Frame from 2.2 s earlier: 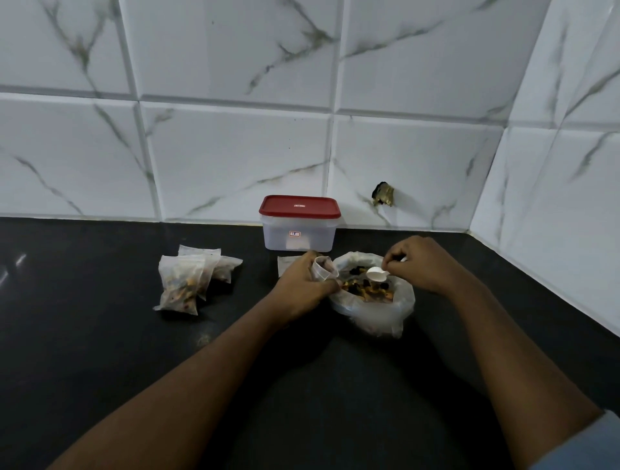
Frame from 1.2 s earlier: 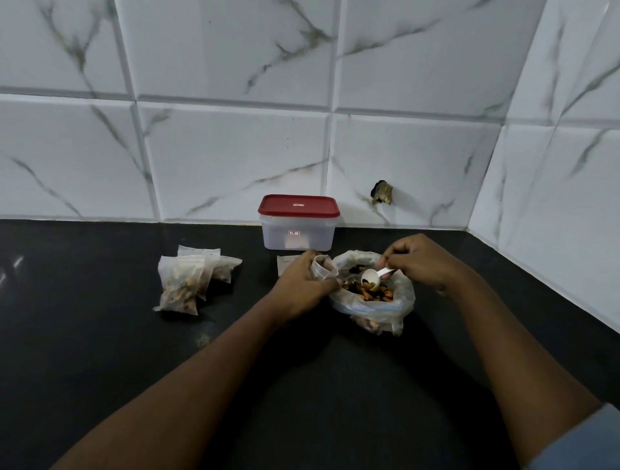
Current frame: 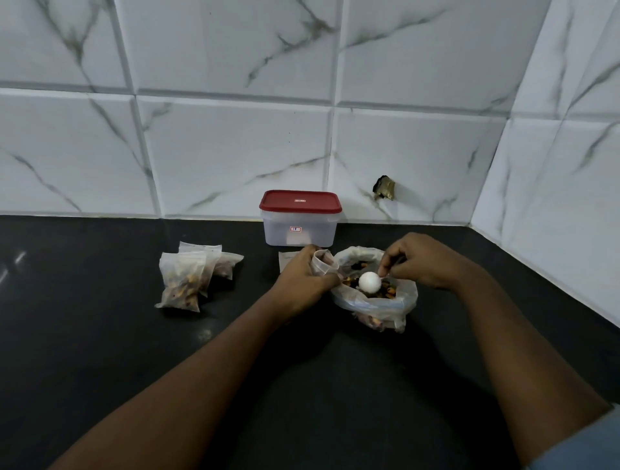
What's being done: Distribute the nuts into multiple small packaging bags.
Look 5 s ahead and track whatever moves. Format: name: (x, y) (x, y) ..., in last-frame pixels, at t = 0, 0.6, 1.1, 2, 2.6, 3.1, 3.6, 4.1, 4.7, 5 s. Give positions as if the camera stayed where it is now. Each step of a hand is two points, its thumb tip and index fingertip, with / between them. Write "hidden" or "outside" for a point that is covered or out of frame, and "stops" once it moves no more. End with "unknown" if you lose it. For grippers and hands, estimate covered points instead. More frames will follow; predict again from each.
small white plastic scoop: (371, 281) (374, 269) (377, 268) (378, 263) (340, 251) (385, 263) (377, 275) (374, 273) (334, 259) (359, 252)
right hand: (393, 275)/(380, 277) (393, 264)/(380, 267) (389, 260)/(379, 263) (397, 255)/(387, 257) (365, 254)/(354, 245) (399, 260)/(391, 263) (391, 263)/(383, 269) (389, 264)/(380, 266) (359, 257)/(349, 254) (380, 253)/(369, 245)

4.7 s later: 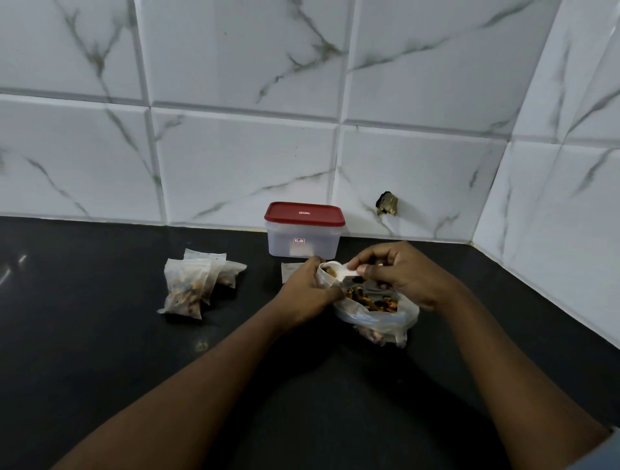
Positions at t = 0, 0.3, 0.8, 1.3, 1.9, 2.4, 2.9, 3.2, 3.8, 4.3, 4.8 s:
small white plastic scoop: (336, 271) (361, 266) (385, 300) (357, 294) (377, 276) (386, 280) (386, 283) (380, 286) (368, 263) (369, 255) (372, 283)
right hand: (361, 270)/(351, 268) (381, 267)/(371, 259) (406, 290)/(391, 293) (379, 287)/(366, 289) (390, 269)/(382, 273) (396, 274)/(388, 281) (394, 274)/(386, 281) (385, 274)/(381, 279) (387, 261)/(379, 260) (388, 255)/(380, 255) (383, 272)/(377, 277)

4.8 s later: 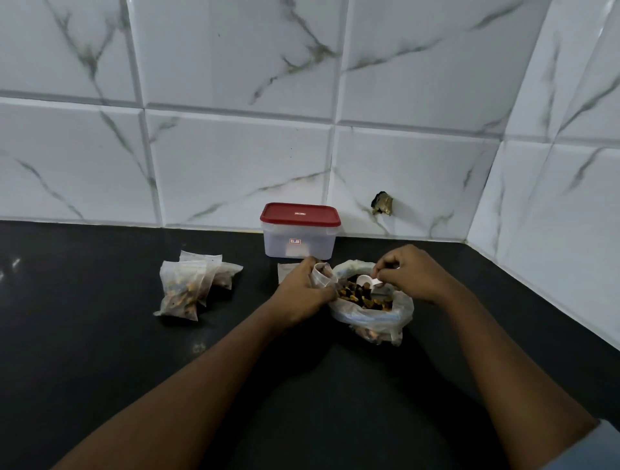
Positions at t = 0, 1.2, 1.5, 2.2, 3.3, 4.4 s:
small white plastic scoop: (368, 282) (369, 266) (373, 287) (369, 269) (377, 287) (364, 269)
right hand: (378, 272)/(373, 276) (384, 263)/(376, 263) (381, 276)/(375, 278) (387, 267)/(381, 265) (390, 277)/(383, 280) (381, 273)/(373, 268)

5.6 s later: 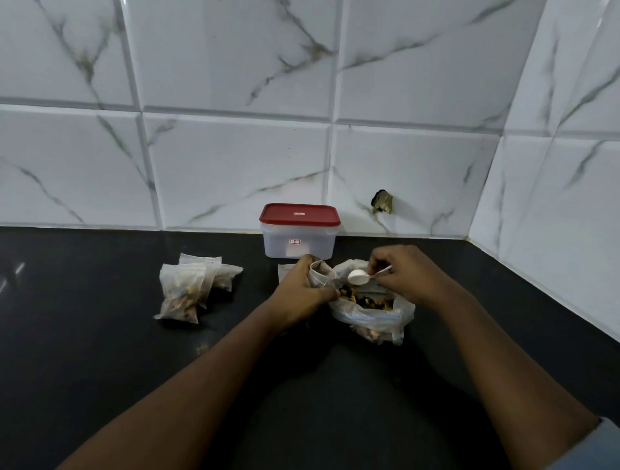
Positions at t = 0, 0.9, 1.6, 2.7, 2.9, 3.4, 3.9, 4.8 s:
small white plastic scoop: (361, 277) (361, 284) (327, 268) (362, 274) (356, 283) (370, 286) (357, 285) (371, 267)
right hand: (377, 278)/(367, 276) (373, 282)/(369, 281) (350, 274)/(342, 270) (378, 277)/(369, 276) (372, 285)/(360, 283) (380, 277)/(373, 280) (371, 276)/(366, 279) (387, 259)/(381, 259)

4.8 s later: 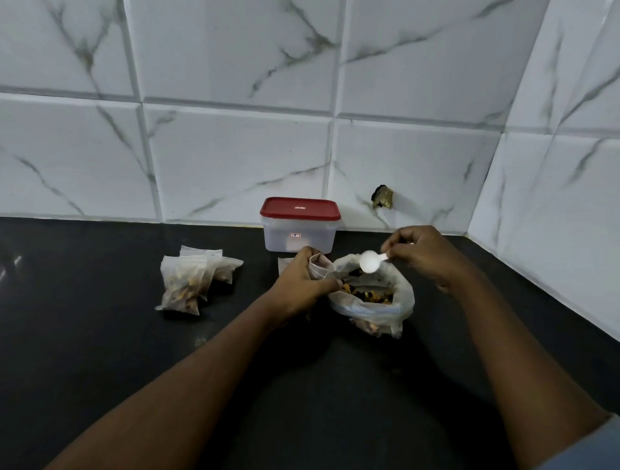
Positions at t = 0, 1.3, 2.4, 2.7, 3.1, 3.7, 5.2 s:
small white plastic scoop: (373, 261) (403, 276) stops
small clear zip bag with nuts: (321, 268) (303, 282) (313, 261) (315, 256) (314, 259) stops
left hand: (339, 282)/(331, 263) (256, 230)/(300, 256) (310, 242)/(316, 246) (308, 239)/(314, 240) (308, 242)/(312, 242) (314, 246)/(318, 248) (310, 242)/(317, 245)
right hand: (388, 253)/(382, 253) (318, 283)/(312, 287) (314, 257)/(313, 246) (322, 241)/(319, 241) (330, 240)/(327, 244) (331, 242)/(326, 251) (323, 243)/(321, 247)

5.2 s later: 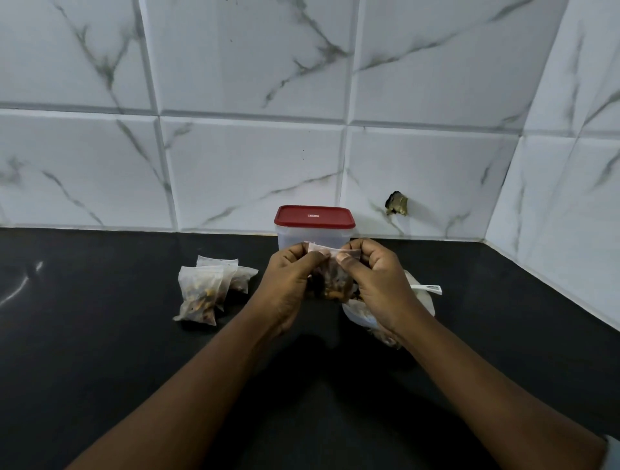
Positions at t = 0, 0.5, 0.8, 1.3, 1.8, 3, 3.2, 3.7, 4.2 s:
small clear zip bag with nuts: (333, 272) (336, 273) (335, 271) (335, 265) (324, 271) (186, 311) stops
empty small clear zip bag: hidden hidden hidden (304, 283) (304, 283) (304, 283) (304, 283) (326, 255) (343, 254)
left hand: (327, 253)/(334, 256) (333, 256)/(339, 258) (331, 255)/(335, 254) (320, 249)/(320, 256) (303, 251)/(307, 258) (309, 264)/(308, 258) (300, 279)/(302, 235) (299, 249)/(305, 229) (328, 252)/(317, 231)
right hand: (340, 253)/(338, 258) (342, 253)/(339, 259) (342, 250)/(341, 257) (353, 247)/(350, 253) (348, 254)/(344, 256) (362, 238)/(370, 262) (356, 240)/(377, 272) (361, 256)/(357, 246) (360, 250)/(357, 255)

